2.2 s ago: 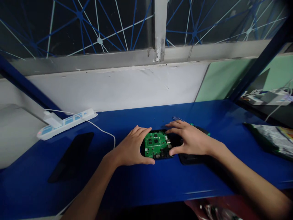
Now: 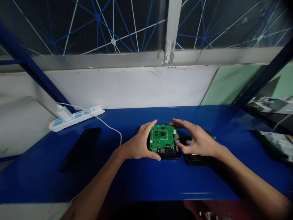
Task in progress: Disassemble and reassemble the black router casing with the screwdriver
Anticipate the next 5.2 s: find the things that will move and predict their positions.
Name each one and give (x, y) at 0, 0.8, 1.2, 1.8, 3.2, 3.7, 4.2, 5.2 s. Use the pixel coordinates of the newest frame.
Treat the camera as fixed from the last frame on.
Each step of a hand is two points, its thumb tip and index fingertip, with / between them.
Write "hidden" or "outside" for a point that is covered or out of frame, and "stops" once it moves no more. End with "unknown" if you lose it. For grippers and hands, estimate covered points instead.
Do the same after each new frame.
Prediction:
green circuit board: (164, 140) (164, 136) (163, 134) (163, 135) (161, 135) (163, 129) stops
left hand: (161, 161)/(158, 120) (159, 151)/(157, 117) (159, 148)/(157, 117) (159, 148)/(159, 119) (170, 161)/(153, 114) (164, 147)/(150, 112) (159, 145)/(157, 114) (159, 145)/(158, 117)
right hand: (178, 144)/(171, 119) (176, 149)/(171, 119) (172, 150)/(170, 117) (173, 149)/(171, 117) (168, 161)/(171, 117) (171, 146)/(179, 109) (173, 145)/(178, 110) (173, 145)/(177, 111)

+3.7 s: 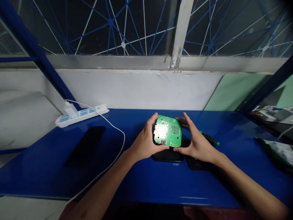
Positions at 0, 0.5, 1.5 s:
left hand: (168, 149)/(156, 114) (162, 146)/(163, 116) (163, 147)/(163, 118)

